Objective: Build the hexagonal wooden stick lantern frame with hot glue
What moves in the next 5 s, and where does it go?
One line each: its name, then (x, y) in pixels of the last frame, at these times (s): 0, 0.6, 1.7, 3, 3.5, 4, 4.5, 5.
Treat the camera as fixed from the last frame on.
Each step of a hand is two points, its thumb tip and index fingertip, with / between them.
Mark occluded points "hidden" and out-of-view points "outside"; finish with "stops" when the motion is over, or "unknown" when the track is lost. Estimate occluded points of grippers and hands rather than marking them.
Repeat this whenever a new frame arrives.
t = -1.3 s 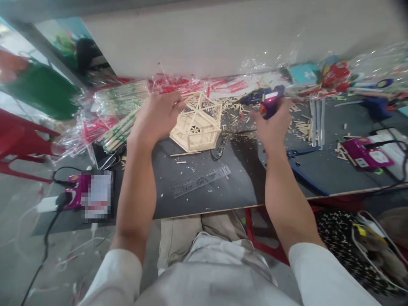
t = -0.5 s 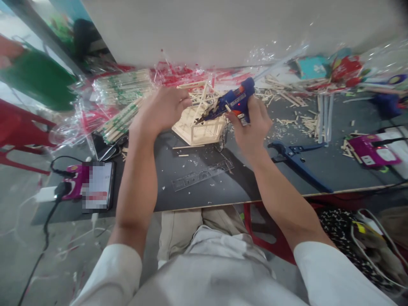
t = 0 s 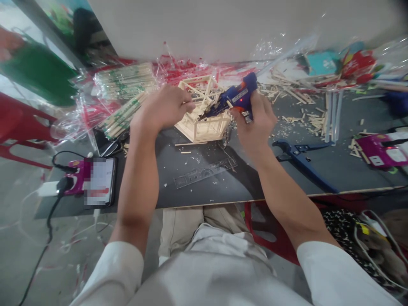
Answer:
blue hot glue gun: (236, 95) (235, 97) (242, 96) (260, 89) (261, 89) (264, 87) (269, 85) (272, 85)
left hand: (195, 109)/(191, 118) (193, 114)/(188, 124) (193, 115)/(186, 124) (154, 83)/(158, 95) (159, 84)/(159, 99) (162, 85)/(159, 98) (165, 87)/(162, 100) (161, 82)/(163, 97)
right hand: (232, 114)/(239, 94) (231, 111)/(238, 94) (237, 108)/(243, 91) (254, 101)/(261, 86) (254, 100)/(261, 86) (257, 100)/(263, 87) (262, 97)/(267, 84) (264, 100)/(273, 80)

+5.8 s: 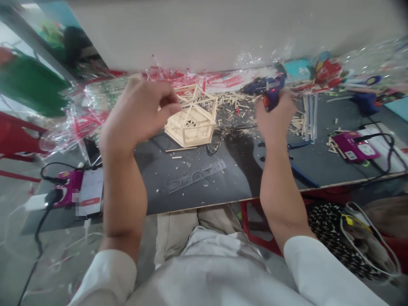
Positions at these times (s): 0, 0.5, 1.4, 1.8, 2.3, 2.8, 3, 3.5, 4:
blue hot glue gun: (269, 90) (250, 115) (257, 122) stops
left hand: (181, 108)/(178, 113) (199, 118)/(197, 123) (199, 120)/(195, 124) (198, 122)/(195, 125) (200, 123)/(198, 126) (202, 125)/(201, 126) (201, 125)/(199, 127) (187, 115)/(184, 120) (188, 121)/(185, 125)
right hand: (257, 102)/(263, 100) (242, 113)/(253, 111) (224, 122)/(212, 110) (217, 123)/(212, 115) (223, 120)/(217, 111) (221, 119)/(218, 114) (223, 119)/(218, 113) (211, 126)/(209, 124) (210, 129)/(210, 122)

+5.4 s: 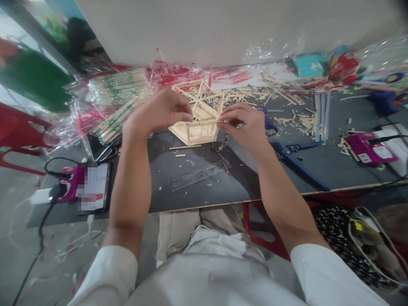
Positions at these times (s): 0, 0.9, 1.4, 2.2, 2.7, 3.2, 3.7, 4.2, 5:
left hand: (193, 119)/(190, 120) (195, 122)/(191, 124) (195, 126)/(191, 125) (192, 125)/(189, 124) stops

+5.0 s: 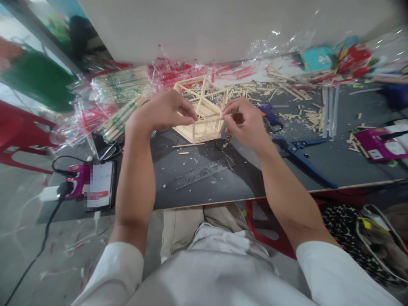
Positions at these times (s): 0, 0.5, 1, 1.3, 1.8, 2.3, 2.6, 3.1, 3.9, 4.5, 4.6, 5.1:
hexagonal wooden stick lantern frame: (201, 111) (201, 111) (201, 112) (200, 111) (201, 111) (191, 107) (195, 111) (197, 109) (209, 111) (202, 109) (201, 109) (199, 110)
left hand: (193, 122)/(195, 123) (193, 119)/(197, 117) (201, 123)/(205, 119) (195, 126)/(203, 123) (203, 120)/(204, 111) (219, 130)/(223, 115) (219, 134)/(223, 120) (219, 120)/(214, 113) (196, 119)/(201, 110) (185, 110)/(187, 109) (173, 111)/(179, 116) (179, 145)/(181, 146)
right hand: (222, 117)/(224, 118) (235, 108)/(230, 105) (232, 109)/(226, 110) (231, 110)/(225, 111) (234, 108)/(231, 109) (235, 108)/(232, 111) (232, 107)/(230, 105) (217, 122)/(224, 95) (221, 116)/(229, 120) (212, 124)/(215, 131) (211, 124)/(213, 132) (214, 122)/(210, 128)

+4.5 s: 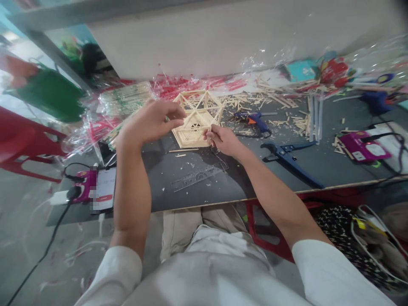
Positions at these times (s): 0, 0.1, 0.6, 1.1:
left hand: (182, 122)/(184, 121) (171, 123)/(177, 127) (178, 152)/(180, 153) (179, 152)/(182, 152)

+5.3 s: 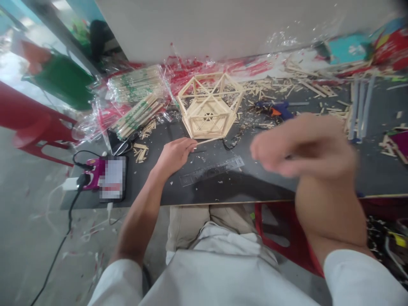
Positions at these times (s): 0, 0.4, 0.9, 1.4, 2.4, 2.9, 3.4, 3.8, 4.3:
clear plastic stencil ruler: (212, 171) (212, 171) (212, 171) (212, 172) (218, 156) (215, 157) (215, 149) (235, 134) (237, 126)
thin wooden stick: (205, 141) (210, 146) (205, 150) (210, 148) (205, 140) (204, 142) (217, 139) (215, 152) (215, 152)
left hand: (192, 145)/(197, 146) (201, 148)/(203, 150) (194, 143)/(197, 142) (204, 170)/(199, 156) (202, 142)/(198, 141) (200, 137)/(199, 142) (181, 126)/(183, 132) (196, 134)/(198, 135) (191, 134)/(192, 127)
right hand: (255, 142)/(251, 139) (211, 148)/(210, 146) (214, 153)/(216, 153) (219, 149)/(223, 151) (214, 148)/(219, 149) (212, 148)/(215, 150) (224, 145)/(227, 146) (216, 140)/(216, 141) (220, 126)/(226, 132)

